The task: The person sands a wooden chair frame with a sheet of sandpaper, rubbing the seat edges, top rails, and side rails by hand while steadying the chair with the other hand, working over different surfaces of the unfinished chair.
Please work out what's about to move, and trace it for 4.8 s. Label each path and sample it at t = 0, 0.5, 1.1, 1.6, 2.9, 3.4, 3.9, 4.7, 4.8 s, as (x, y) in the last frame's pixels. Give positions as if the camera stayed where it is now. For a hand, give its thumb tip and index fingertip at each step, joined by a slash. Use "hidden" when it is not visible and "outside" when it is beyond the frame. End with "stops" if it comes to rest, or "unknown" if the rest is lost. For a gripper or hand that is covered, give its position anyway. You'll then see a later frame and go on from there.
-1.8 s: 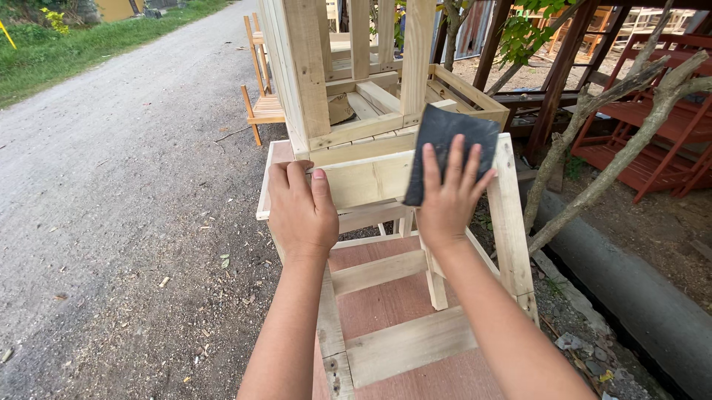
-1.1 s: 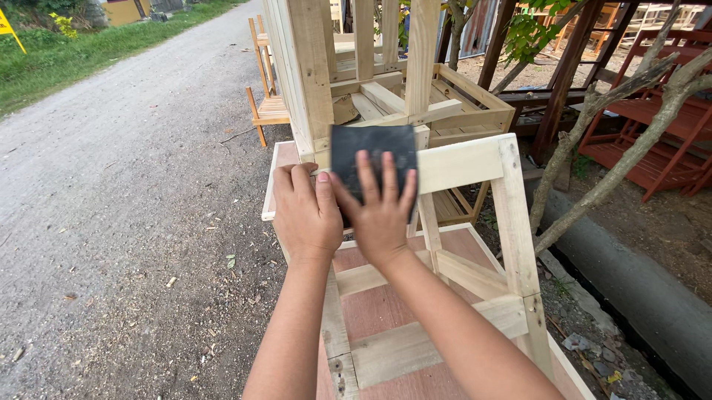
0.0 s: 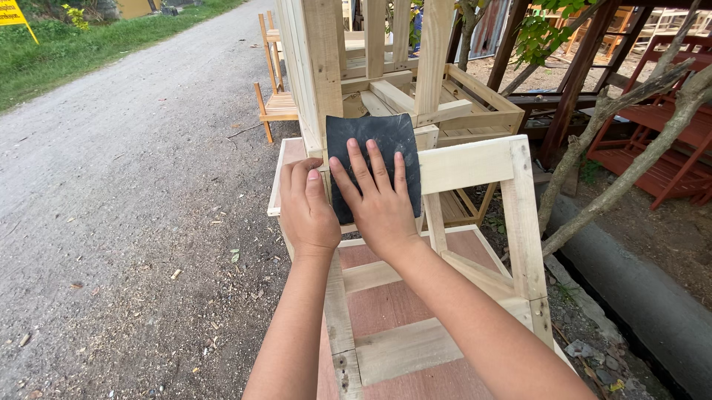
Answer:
dark sandpaper sheet: (374, 167) (372, 196) (363, 162) (366, 184) (372, 196) (367, 180) (395, 161) (376, 174) (377, 172)
unfinished wooden chair frame: (417, 272) (416, 272) (415, 272) (413, 273) (416, 273) (416, 272) (414, 271) (403, 270) (403, 271)
left hand: (313, 170)/(321, 162) (309, 170)/(304, 151) (310, 169)/(302, 152) (314, 172)/(303, 154) (315, 171)/(307, 154) (318, 171)/(304, 152) (316, 170)/(305, 152) (307, 173)/(307, 160) (309, 176)/(305, 160)
right hand: (367, 200)/(349, 165) (358, 219)/(339, 182) (355, 208)/(330, 168) (358, 219)/(332, 180) (352, 222)/(330, 177) (352, 217)/(327, 176) (392, 205)/(362, 162) (334, 217)/(344, 161) (335, 207)/(346, 153)

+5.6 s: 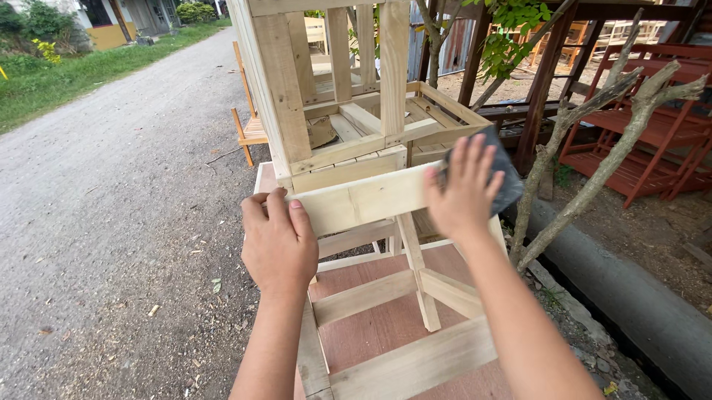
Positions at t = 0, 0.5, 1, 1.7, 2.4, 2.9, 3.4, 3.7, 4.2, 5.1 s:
dark sandpaper sheet: (478, 174) (402, 186) (374, 190) (397, 181) (447, 168) (356, 192) (367, 184) (464, 158) (459, 179) (475, 259)
unfinished wooden chair frame: (387, 291) (383, 290) (381, 290) (385, 287) (386, 287) (384, 288) (383, 289) (376, 289) (368, 292) (364, 296)
left hand: (294, 202)/(281, 190) (286, 198)/(278, 198) (282, 197)/(275, 198) (284, 198)/(280, 195) (290, 199)/(282, 192) (289, 202)/(281, 193) (293, 200)/(279, 193) (303, 202)/(278, 186) (390, 181)/(367, 177) (386, 181)/(363, 179)
right hand: (428, 166)/(466, 136) (348, 206)/(370, 162) (323, 214)/(346, 167) (342, 205)/(361, 157) (394, 173)/(419, 134) (311, 232)/(317, 179) (322, 214)/(337, 165) (417, 179)/(434, 141) (425, 209)/(440, 169) (448, 286)/(459, 239)

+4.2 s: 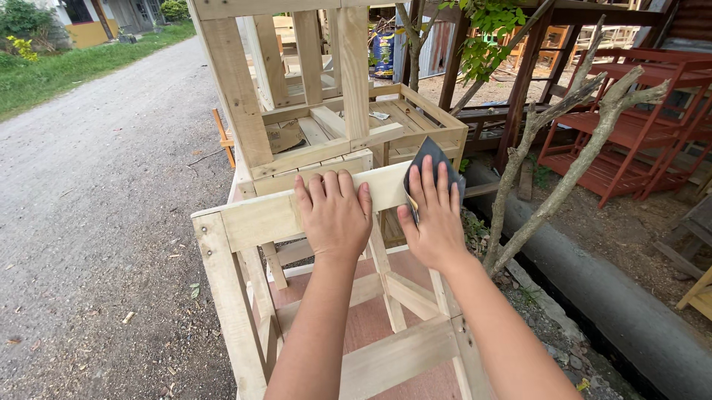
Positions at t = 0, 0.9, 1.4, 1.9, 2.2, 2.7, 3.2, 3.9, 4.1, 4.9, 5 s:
dark sandpaper sheet: (434, 181) (450, 261) (444, 238) (440, 218) (443, 237) (448, 263) (450, 283) (436, 242) (418, 178) (450, 262) (458, 288)
right hand: (401, 211)/(415, 171) (424, 288)/(434, 241) (419, 273)/(428, 228) (414, 254)/(424, 211) (415, 272)/(424, 228) (417, 295)/(424, 249) (423, 311)/(430, 264) (421, 263)/(429, 221) (408, 200)/(418, 165) (421, 299)/(430, 252) (424, 322)/(434, 273)

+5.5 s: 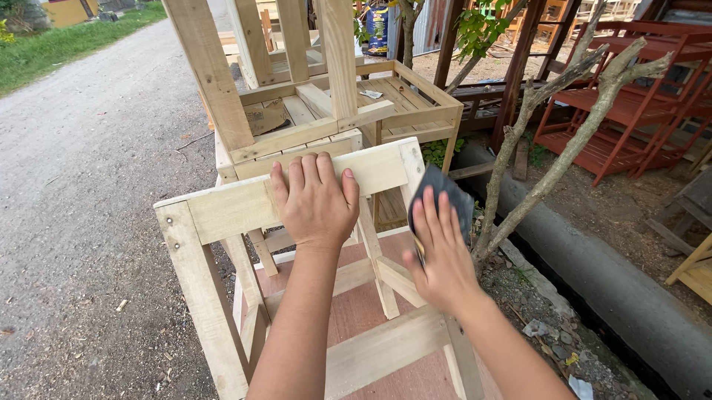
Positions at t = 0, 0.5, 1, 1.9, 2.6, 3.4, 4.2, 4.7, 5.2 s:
dark sandpaper sheet: (441, 211) (445, 233) (445, 248) (438, 218) (454, 284) (442, 204) (446, 239) (436, 194) (424, 155)
left hand: (347, 170)/(322, 161) (350, 171)/(326, 161) (352, 170)/(328, 156) (352, 165)/(324, 152) (365, 176)/(334, 169) (361, 170)/(333, 158) (355, 170)/(330, 161) (352, 171)/(329, 161) (348, 172)/(329, 162)
right hand: (404, 253)/(419, 203) (408, 274)/(419, 225) (413, 282)/(418, 236) (410, 264)/(415, 221) (414, 307)/(423, 259) (413, 246)/(425, 202) (418, 269)/(429, 222) (402, 234)/(414, 188) (392, 189)/(409, 143)

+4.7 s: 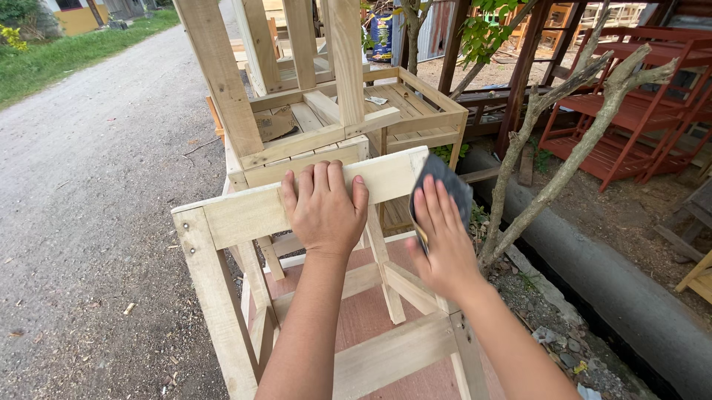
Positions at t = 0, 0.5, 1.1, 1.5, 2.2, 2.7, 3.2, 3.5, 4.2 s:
dark sandpaper sheet: (441, 200) (429, 161) (426, 147) (426, 147) (381, 189) (392, 166) (404, 149) (387, 166) (433, 202)
unfinished wooden chair frame: (334, 289) (333, 288) (334, 288) (340, 285) (346, 288) (346, 285) (350, 284) (347, 283) (342, 274)
left hand: (357, 177)/(334, 166) (353, 178)/(334, 167) (348, 176)/(333, 166) (353, 180)/(338, 161) (276, 194)/(240, 181) (280, 192)/(247, 184) (283, 192)/(252, 184) (282, 193)/(250, 180) (318, 221)/(293, 185)
right hand: (407, 240)/(419, 193) (397, 194)/(414, 149) (385, 180)/(404, 136) (383, 197)/(401, 153) (342, 210)/(357, 158) (339, 193)/(359, 146) (342, 172)/(364, 130) (347, 192)/(361, 148) (400, 232)/(415, 192)

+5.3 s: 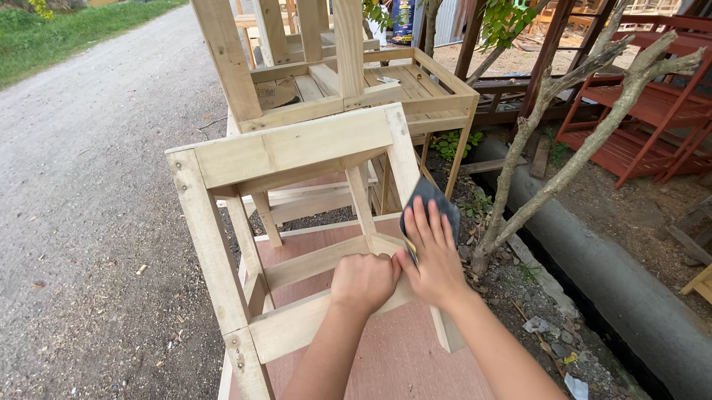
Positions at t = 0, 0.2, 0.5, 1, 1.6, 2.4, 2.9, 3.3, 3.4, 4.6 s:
dark sandpaper sheet: (429, 221) (417, 181) (424, 225) (426, 227) (432, 219) (465, 244) (454, 232) (454, 240) (454, 234) (449, 254)
left hand: (399, 258)/(381, 278) (394, 255)/(376, 277) (389, 252)/(370, 273) (394, 261)/(375, 281) (401, 257)/(382, 278) (420, 254)/(407, 276) (412, 253)/(398, 275) (411, 253)/(398, 275) (411, 254)/(398, 276) (398, 256)/(381, 278)
right hand: (397, 244)/(408, 202) (395, 221)/(405, 180) (392, 254)/(401, 210) (396, 263)/(400, 218) (407, 258)/(417, 212) (426, 273)/(447, 239) (418, 261)/(436, 224) (416, 273)/(434, 234) (418, 272)/(436, 235) (409, 268)/(421, 231)

